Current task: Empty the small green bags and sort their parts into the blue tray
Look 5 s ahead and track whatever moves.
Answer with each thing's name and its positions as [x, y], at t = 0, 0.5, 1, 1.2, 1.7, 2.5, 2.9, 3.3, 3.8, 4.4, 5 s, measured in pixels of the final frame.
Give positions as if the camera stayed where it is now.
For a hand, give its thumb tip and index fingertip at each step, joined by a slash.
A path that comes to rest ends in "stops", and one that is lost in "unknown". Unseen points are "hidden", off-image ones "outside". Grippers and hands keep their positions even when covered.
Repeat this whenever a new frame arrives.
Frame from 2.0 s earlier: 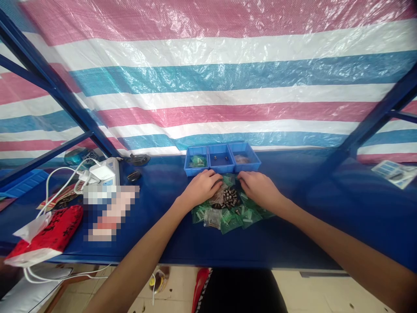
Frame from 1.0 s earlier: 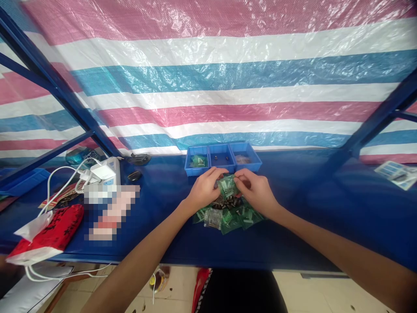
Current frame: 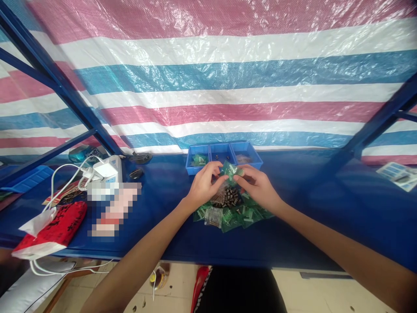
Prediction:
small green bag of parts: [230, 171] [231, 175] [228, 174] [231, 176] [207, 157] [200, 159] stops
small pale green bag of white parts: hidden hidden hidden hidden hidden hidden [230, 180] [230, 180] [235, 174] [235, 172] [228, 175]
left hand: [228, 177]/[225, 167] [227, 179]/[231, 172] [232, 185]/[229, 169] [229, 179]/[231, 171] [208, 161]/[205, 154] [227, 184]/[230, 181] [228, 185]/[228, 179] [228, 184]/[229, 177] [228, 184]/[230, 174] [228, 182]/[231, 167] [226, 175]/[226, 174]
right hand: [235, 177]/[239, 185] [236, 174]/[235, 178] [238, 175]/[234, 168] [237, 174]/[234, 172] [236, 176]/[232, 171] [235, 186]/[228, 182] [235, 183]/[230, 177] [236, 178]/[232, 176] [241, 171]/[239, 170] [244, 168]/[243, 169] [233, 178]/[232, 177]

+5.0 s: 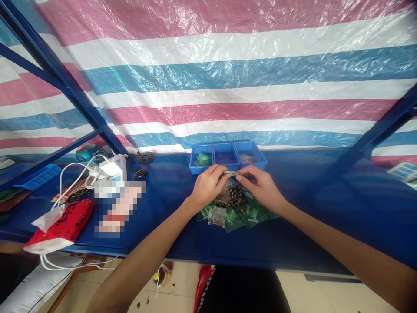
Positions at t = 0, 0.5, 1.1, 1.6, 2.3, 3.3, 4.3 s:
left hand: [230, 175]/[229, 173] [236, 185]/[236, 170] [230, 176]/[229, 160] [229, 178]/[235, 170] [230, 176]/[225, 181] [230, 175]/[224, 180] [229, 177]/[228, 176]

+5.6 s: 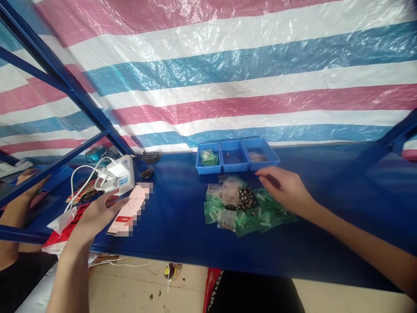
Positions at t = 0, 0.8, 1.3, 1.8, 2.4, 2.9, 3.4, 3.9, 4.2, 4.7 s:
left hand: [131, 197]/[124, 191] [132, 198]/[134, 196] unknown
right hand: [260, 176]/[255, 174] [259, 179]/[254, 178] [259, 180]/[253, 180] stops

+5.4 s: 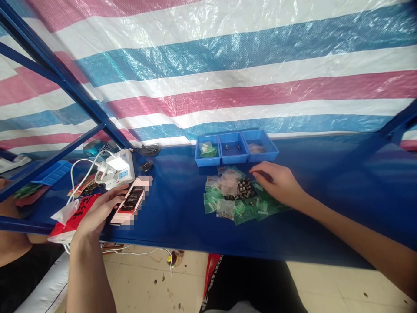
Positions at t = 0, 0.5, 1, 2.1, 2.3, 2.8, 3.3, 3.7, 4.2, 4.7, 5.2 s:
small clear bag of parts: hidden hidden hidden hidden [227, 172] [227, 172] [233, 171] [235, 169] [246, 173] [248, 168] [248, 169]
left hand: [128, 196]/[129, 186] [128, 196]/[129, 187] [128, 196]/[130, 186] [137, 184]/[133, 186] [133, 182]/[132, 186] [219, 178]/[220, 173] [226, 172]/[226, 175] [231, 161]/[233, 161] [239, 171]/[249, 163] [244, 170]/[247, 167] [245, 171]/[249, 164]
right hand: [255, 173]/[250, 175] [256, 173]/[250, 174] [256, 172]/[249, 167] [256, 173]/[248, 168] [254, 173]/[247, 170] [254, 177]/[245, 173] [251, 182]/[241, 177] [247, 171]/[242, 159] [248, 170]/[248, 167] [251, 168]/[248, 160] [250, 169]/[249, 172]

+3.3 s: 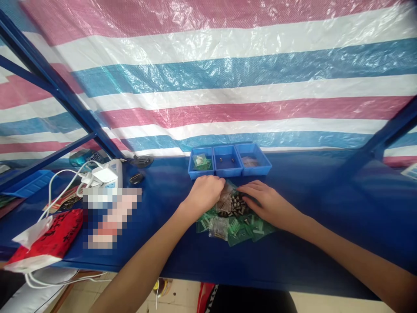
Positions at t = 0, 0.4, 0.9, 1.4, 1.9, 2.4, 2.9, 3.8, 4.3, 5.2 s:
small clear bag of parts: [226, 185] [228, 183] [239, 188] [242, 182] [241, 184] [242, 182] [247, 167] [247, 162] stops
left hand: [220, 185]/[220, 189] [224, 175]/[227, 175] [233, 186]/[243, 177] [237, 184]/[241, 182] [239, 186]/[242, 178] [236, 188]/[238, 184] [224, 175]/[228, 171] [226, 181]/[229, 180] [228, 184]/[231, 183] [229, 184]/[231, 184]
right hand: [245, 197]/[235, 191] [240, 186]/[235, 173] [241, 185]/[241, 181] [244, 183]/[242, 174] [243, 183]/[243, 187] [243, 184]/[243, 188] [250, 175]/[246, 172] [241, 195]/[241, 195] stops

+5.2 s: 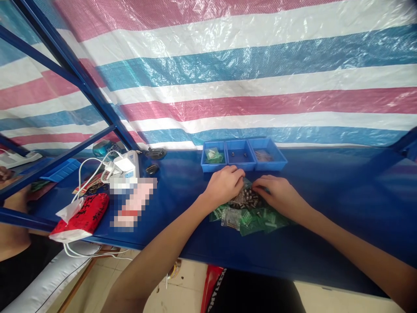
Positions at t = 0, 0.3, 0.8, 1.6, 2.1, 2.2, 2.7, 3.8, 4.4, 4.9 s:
small dark metal part: hidden [252, 184] [253, 179] [255, 179] [256, 177] [255, 177] [255, 178] hidden [245, 157] hidden
left hand: [242, 178]/[243, 178] [244, 179]/[245, 179] [258, 184]/[255, 183] [255, 185]/[254, 180] [255, 179]/[257, 177] [255, 178]/[257, 177] [255, 178]/[256, 176] [256, 180]/[256, 178] [224, 159]/[228, 154] [240, 173]/[244, 171]
right hand: [256, 186]/[254, 191] [257, 184]/[253, 187] [257, 178]/[255, 181] [254, 179]/[257, 177] [256, 178]/[256, 175] [255, 178]/[256, 176] [255, 178]/[254, 183] [257, 176]/[251, 179] [251, 161]/[244, 160] [254, 189]/[245, 184]

